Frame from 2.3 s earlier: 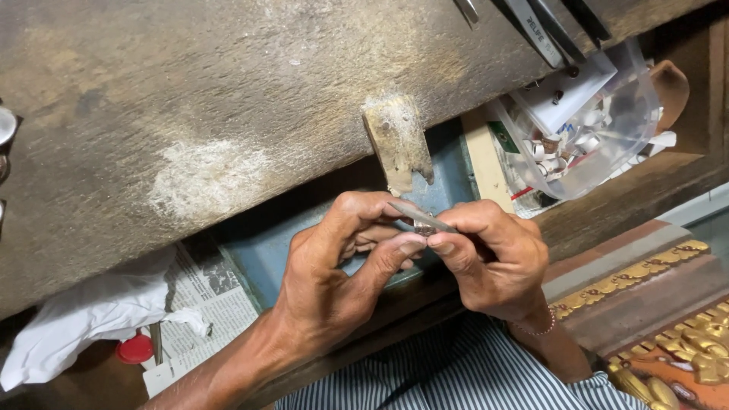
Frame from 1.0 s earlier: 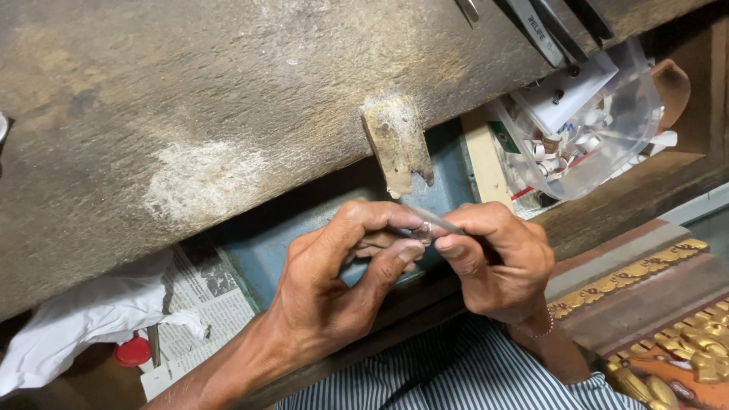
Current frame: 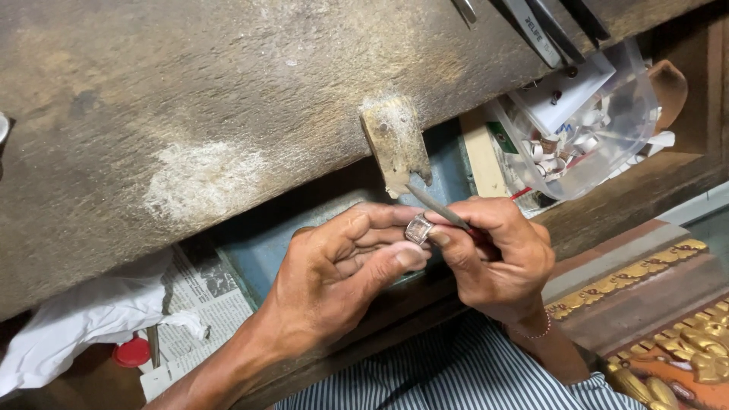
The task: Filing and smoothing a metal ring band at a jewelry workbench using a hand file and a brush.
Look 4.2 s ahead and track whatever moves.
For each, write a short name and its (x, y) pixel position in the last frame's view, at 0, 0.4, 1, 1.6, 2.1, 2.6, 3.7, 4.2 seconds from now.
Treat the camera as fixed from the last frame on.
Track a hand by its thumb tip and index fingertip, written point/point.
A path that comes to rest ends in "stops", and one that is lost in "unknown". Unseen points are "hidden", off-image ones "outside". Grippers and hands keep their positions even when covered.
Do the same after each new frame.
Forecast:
silver ring band: (418, 230) (412, 229) (409, 231) (408, 226) (403, 222) (395, 211) (389, 209) (394, 203)
red-handled needle file: (451, 216) (444, 223) (441, 228) (454, 217) (437, 217) (414, 206) (413, 207) (417, 214)
left hand: (417, 261)/(423, 219) (408, 253)/(412, 225) (415, 256)/(419, 225) (406, 239)/(414, 209) (399, 234)/(404, 212) (391, 219)/(389, 193) (384, 214)/(392, 191) (382, 214)/(381, 188)
right hand: (439, 227)/(441, 214) (434, 238)/(443, 222) (434, 241)/(438, 223) (464, 237)/(453, 213) (457, 239)/(457, 205) (462, 237)/(436, 207) (469, 230)/(435, 210) (497, 225)/(437, 217)

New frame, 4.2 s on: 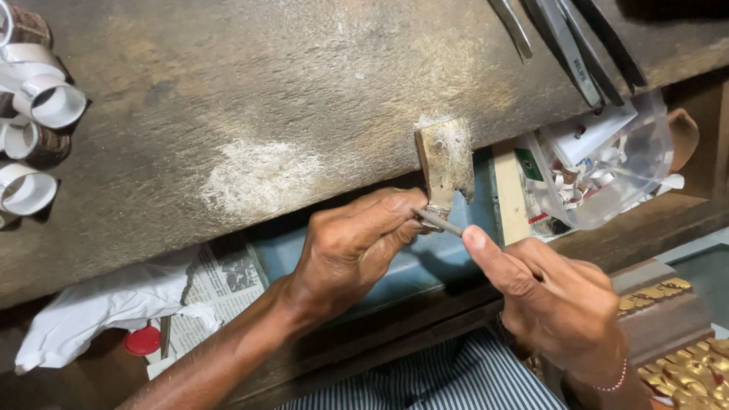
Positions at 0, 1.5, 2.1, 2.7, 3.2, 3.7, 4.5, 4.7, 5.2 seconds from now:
red-handled needle file: (452, 229) (462, 227) (460, 234) (452, 227) (455, 227) (454, 227) (444, 209) (454, 232) (456, 233)
right hand: (529, 246)/(475, 234) (523, 246)/(492, 239) (539, 253)/(487, 245) (530, 246)/(474, 231) (532, 250)/(478, 234) (522, 243)/(480, 237) (504, 232)/(464, 215) (532, 249)/(478, 241) (531, 251)/(479, 238)

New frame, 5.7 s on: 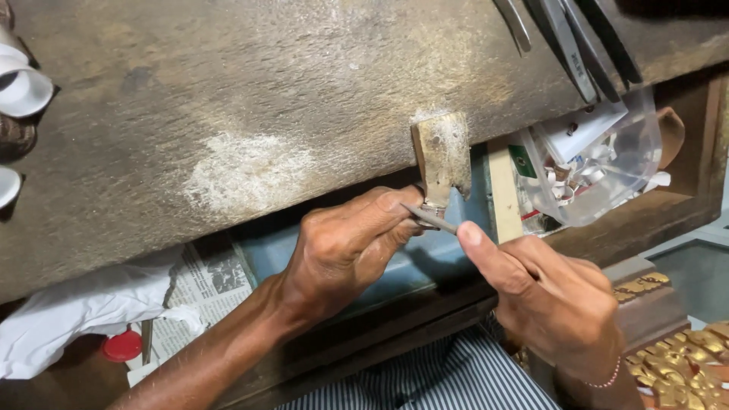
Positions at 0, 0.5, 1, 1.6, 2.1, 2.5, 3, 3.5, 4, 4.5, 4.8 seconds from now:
silver ring band: (432, 214) (430, 218) (429, 220) (432, 218) (442, 243) (444, 245) (449, 239) (446, 230) (439, 229) stops
red-handled needle file: (447, 225) (445, 221) (440, 214) (463, 207) (459, 244) (454, 255) (447, 249) (450, 249) (465, 211) (449, 195) (448, 195)
left hand: (418, 223)/(427, 204) (422, 222)/(431, 209) (424, 226)/(434, 201) (423, 234)/(429, 211) (434, 257)/(464, 231) (440, 259)/(466, 238) (439, 257)/(459, 219) (436, 261)/(439, 220) stops
right hand: (529, 243)/(472, 230) (517, 238)/(468, 224) (509, 234)/(462, 217) (479, 228)/(486, 182) (472, 257)/(470, 230) (462, 263)/(465, 242) (460, 252)/(456, 239) (469, 251)/(465, 238) (491, 226)/(487, 206) (477, 215)/(476, 196) (475, 216)/(473, 198)

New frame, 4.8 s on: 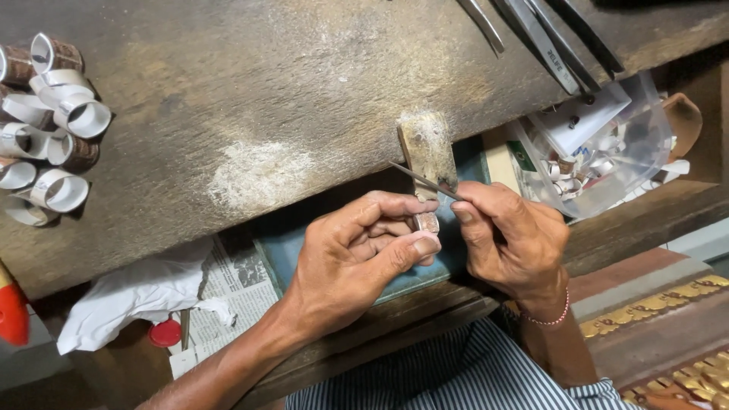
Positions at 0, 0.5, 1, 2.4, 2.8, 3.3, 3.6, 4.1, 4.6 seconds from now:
silver ring band: (426, 223) (418, 222) (385, 245) hidden hidden hidden (392, 242) (397, 243) (390, 248)
red-handled needle file: (442, 190) (448, 199) (479, 103) (350, 78) (350, 106) (385, 70) stops
left hand: (429, 248)/(429, 210) (423, 238)/(426, 218) (396, 253)/(407, 247) (416, 291)/(424, 266) (394, 282)/(399, 258) (394, 258)/(401, 240) (395, 263)/(392, 224) (396, 265)/(402, 227) (395, 269)/(395, 233)
right hand: (463, 207)/(462, 191) (468, 218)/(466, 196) (502, 124)/(489, 93) (395, 96)/(371, 79) (379, 140)/(372, 100) (695, 23)/(685, 3) (640, 185)/(631, 172) (501, 202)/(514, 182) (511, 237)/(485, 187)

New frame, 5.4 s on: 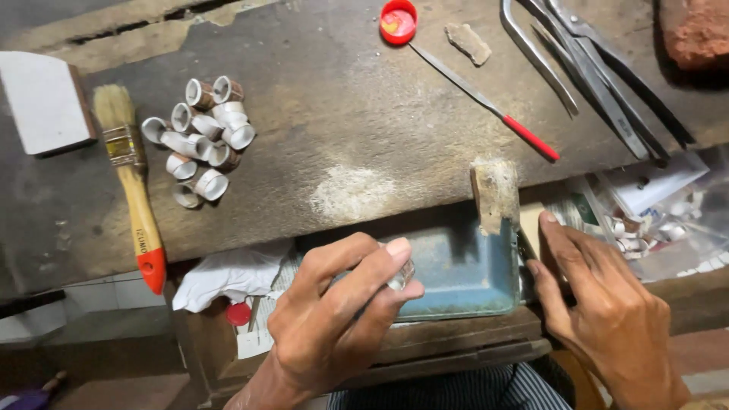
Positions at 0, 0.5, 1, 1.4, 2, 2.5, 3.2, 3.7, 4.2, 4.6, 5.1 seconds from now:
silver ring band: (400, 274) (414, 276) (400, 284) (375, 299) (385, 287) (380, 277) stops
wooden brass-bristle brush: (535, 233) (554, 261) (481, 317) (389, 365) (429, 258) (456, 241) (441, 242) (436, 241) stops
left hand: (411, 277)/(393, 250) (426, 289)/(420, 260) (404, 298)/(405, 268) (382, 308)/(377, 281) (387, 303)/(381, 271) (385, 298)/(376, 261) (377, 292)/(382, 254) (378, 293)/(382, 255) (381, 295)/(378, 256) stops
right hand: (539, 264)/(546, 215) (603, 287)/(587, 241) (499, 314)/(522, 296) (437, 337)/(414, 320) (463, 271)/(455, 232) (460, 278)/(479, 222) (453, 277)/(465, 222) (449, 275)/(461, 222) (449, 275)/(458, 222) stops

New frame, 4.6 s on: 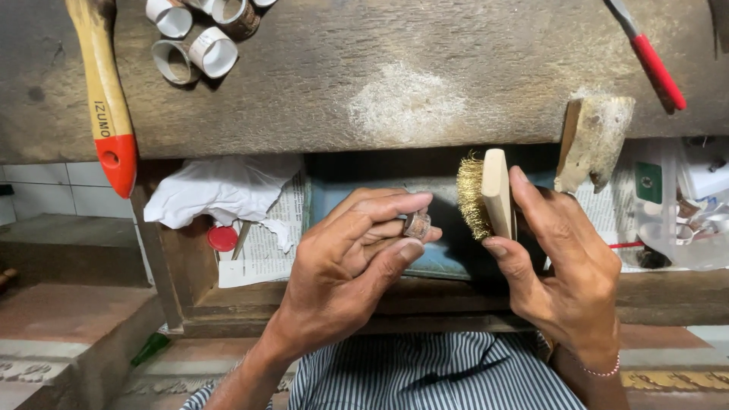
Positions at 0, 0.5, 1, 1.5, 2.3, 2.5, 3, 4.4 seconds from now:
silver ring band: (417, 225) (417, 226) (418, 225) (424, 246) (414, 277) (417, 247) (423, 251) (420, 273)
wooden brass-bristle brush: (487, 197) (484, 197) (481, 196) (441, 299) (463, 201) (500, 221) (481, 213) (464, 215)
left hand: (416, 245)/(423, 204) (419, 249)/(420, 208) (421, 253)/(417, 210) (430, 269)/(435, 234) (420, 300)/(424, 255) (412, 267)/(433, 209) (420, 264)/(421, 224) (419, 266)/(419, 260)
right hand: (494, 241)/(522, 177) (493, 240)/(518, 179) (495, 237)/(518, 176) (476, 289)/(490, 253) (494, 218)/(503, 178) (499, 260)/(527, 191) (496, 251)/(519, 184) (494, 235)/(497, 184)

